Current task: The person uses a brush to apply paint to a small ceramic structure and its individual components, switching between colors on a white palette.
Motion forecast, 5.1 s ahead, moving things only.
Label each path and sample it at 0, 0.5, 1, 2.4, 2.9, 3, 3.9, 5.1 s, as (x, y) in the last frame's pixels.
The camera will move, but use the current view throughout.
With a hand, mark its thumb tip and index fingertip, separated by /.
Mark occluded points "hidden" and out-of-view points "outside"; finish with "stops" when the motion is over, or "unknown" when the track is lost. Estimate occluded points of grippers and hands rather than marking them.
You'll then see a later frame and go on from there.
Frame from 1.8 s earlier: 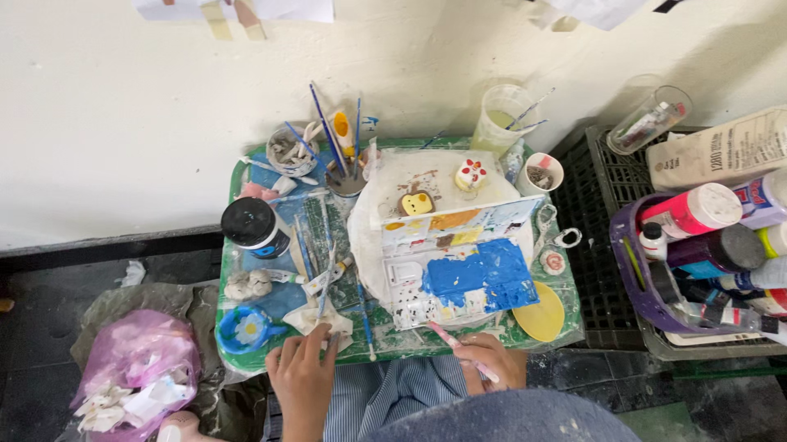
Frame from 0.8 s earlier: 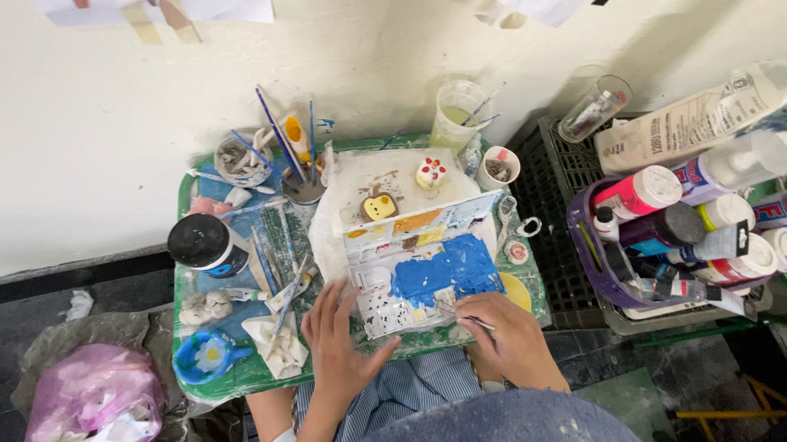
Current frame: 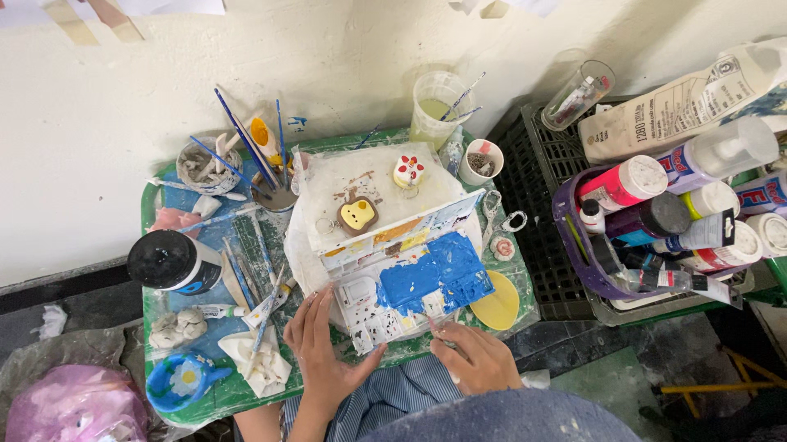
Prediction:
right hand: (444, 352)/(436, 341) (437, 339)/(438, 333) (458, 333)/(460, 326) (447, 336)/(447, 330) (445, 332)/(440, 329) (441, 332)/(437, 331) (448, 324)/(448, 319) (437, 327)/(441, 322)

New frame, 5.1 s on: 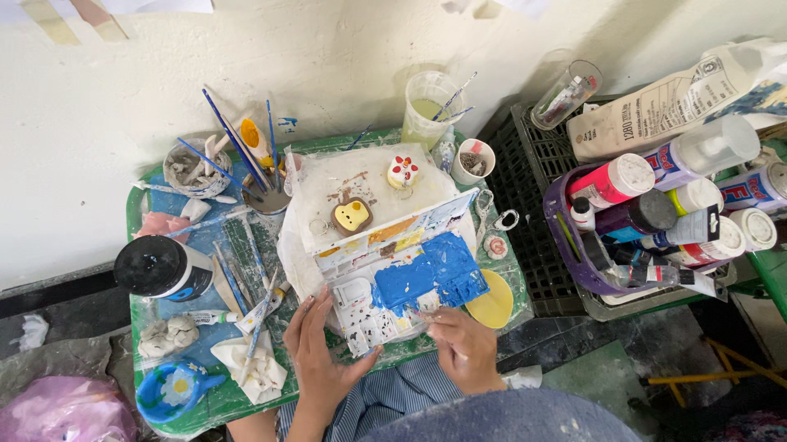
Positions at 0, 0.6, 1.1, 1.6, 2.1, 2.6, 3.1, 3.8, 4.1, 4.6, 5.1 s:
pink-handled craft tool: (438, 334) (435, 337) (445, 325) (442, 333) (431, 333) (446, 328) (440, 337) (439, 333) (471, 311) (466, 317) (459, 317)
left hand: (377, 346)/(327, 302) (377, 345)/(326, 303) (377, 346)/(325, 303) (378, 347)/(326, 303) (377, 345)/(325, 303) (378, 348)/(326, 304) (377, 346)/(325, 304) (376, 346)/(325, 304) (377, 348)/(325, 305) (403, 315)/(400, 299) (402, 309)/(397, 307)
right hand: (431, 327)/(435, 322) (430, 327)/(438, 326) (444, 327)/(444, 322) (435, 326)/(439, 324) (423, 325)/(432, 325) (441, 327)/(443, 321) (426, 328)/(434, 329) (430, 324)/(440, 324) (461, 312)/(466, 306) (458, 316)/(462, 309) (455, 317)/(459, 312)

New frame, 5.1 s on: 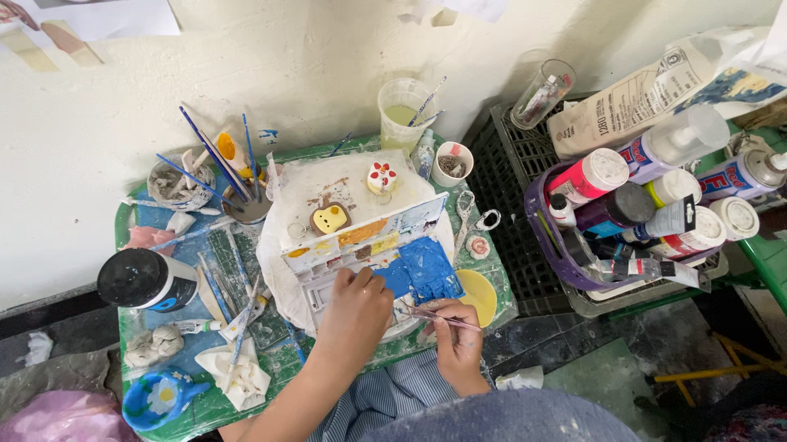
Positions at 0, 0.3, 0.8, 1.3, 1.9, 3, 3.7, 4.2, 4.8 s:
pink-handled craft tool: (441, 318) (442, 316) (450, 321) (417, 335) (425, 333) (439, 309) (449, 296) (457, 296) (459, 293)
left hand: (383, 312)/(378, 309) (389, 313)/(380, 307) (358, 344)/(335, 310) (377, 345)/(327, 302) (378, 345)/(330, 302) (377, 346)/(327, 301) (398, 308)/(390, 291) (400, 298)/(395, 293) (382, 297)/(379, 289)
right hand: (438, 318)/(441, 313) (438, 316)/(441, 310) (439, 318)/(443, 308) (417, 331)/(409, 317) (420, 321)/(413, 316) (436, 302)/(425, 299) (444, 295)/(436, 293) (454, 293)/(446, 291) (460, 289)/(446, 286)

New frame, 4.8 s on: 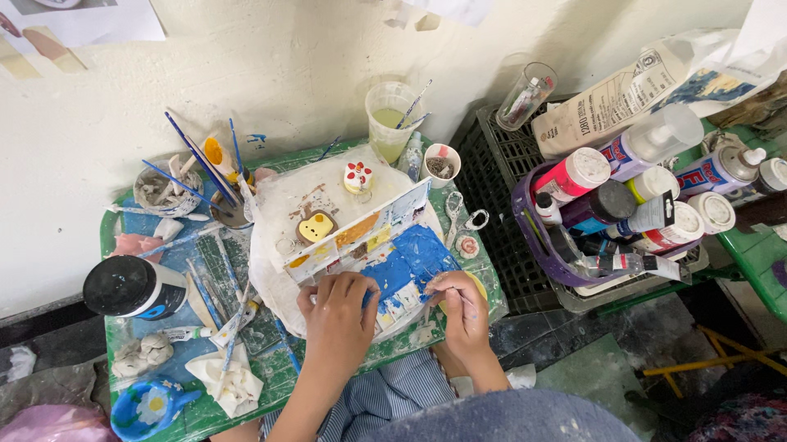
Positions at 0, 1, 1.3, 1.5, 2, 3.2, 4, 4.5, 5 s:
pink-handled craft tool: (450, 292) (447, 310) (449, 310) (448, 310) (446, 310) (444, 310) (449, 312) stops
left hand: (375, 299)/(371, 290) (396, 293)/(394, 287) (391, 294)/(391, 289) (391, 292)/(392, 288) (395, 294)/(391, 283) (394, 294)/(400, 286) (385, 282)/(389, 280) (367, 288)/(369, 284) (397, 290)/(400, 286)
right hand: (451, 289)/(438, 286) (443, 297)/(432, 297) (441, 300)/(430, 301) (440, 301)/(429, 301) (440, 301)/(428, 301) (439, 302)/(427, 302) (444, 303)/(432, 303) stops

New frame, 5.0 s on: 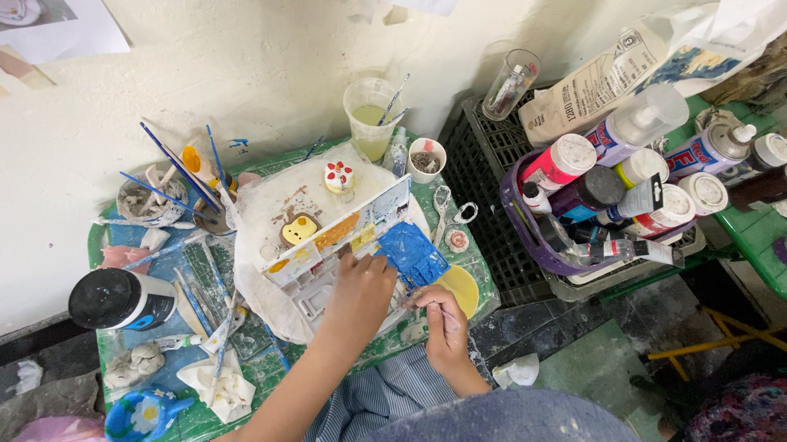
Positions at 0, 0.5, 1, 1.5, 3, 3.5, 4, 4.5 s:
pink-handled craft tool: (437, 311) (436, 311) (434, 311) (434, 311) (427, 268) (426, 279) (429, 278) (419, 299)
left hand: (382, 288)/(385, 284) (377, 280)/(383, 275) (387, 290)/(384, 278) (382, 277)/(386, 273) (359, 347)/(310, 297) (356, 349)/(317, 300) (356, 350)/(323, 304) (335, 337)/(312, 317)
right hand: (432, 302)/(419, 303) (431, 302)/(418, 302) (429, 303)/(418, 304) (428, 304)/(416, 306) (423, 270)/(424, 269) (419, 280)/(421, 278) (424, 279)/(425, 278) (414, 296)/(409, 288)

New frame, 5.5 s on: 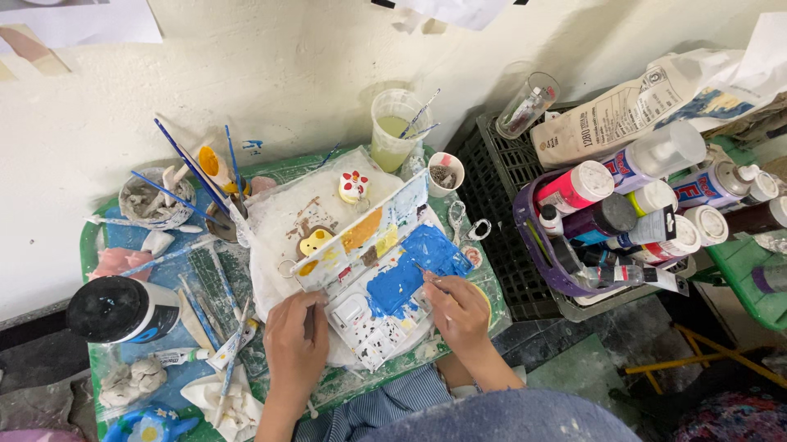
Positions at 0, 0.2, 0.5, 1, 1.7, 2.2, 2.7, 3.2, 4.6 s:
pink-handled craft tool: (437, 284) (451, 290) (452, 288) (458, 271) (466, 273) (456, 271) (450, 278) stops
left hand: (319, 308)/(318, 299) (318, 307)/(318, 297) (321, 306)/(318, 294) (320, 305)/(319, 297) (321, 307)/(319, 297) (322, 306)/(319, 295) (321, 305)/(319, 294) (321, 306)/(318, 295) (371, 359)/(316, 293)
right hand: (432, 291)/(430, 285) (443, 282)/(441, 278) (446, 288)/(444, 285) (449, 266)/(452, 270) (458, 269)/(461, 269) (449, 268)/(454, 271) (445, 276)/(447, 280) (439, 287)/(434, 287) (461, 282)/(455, 279)

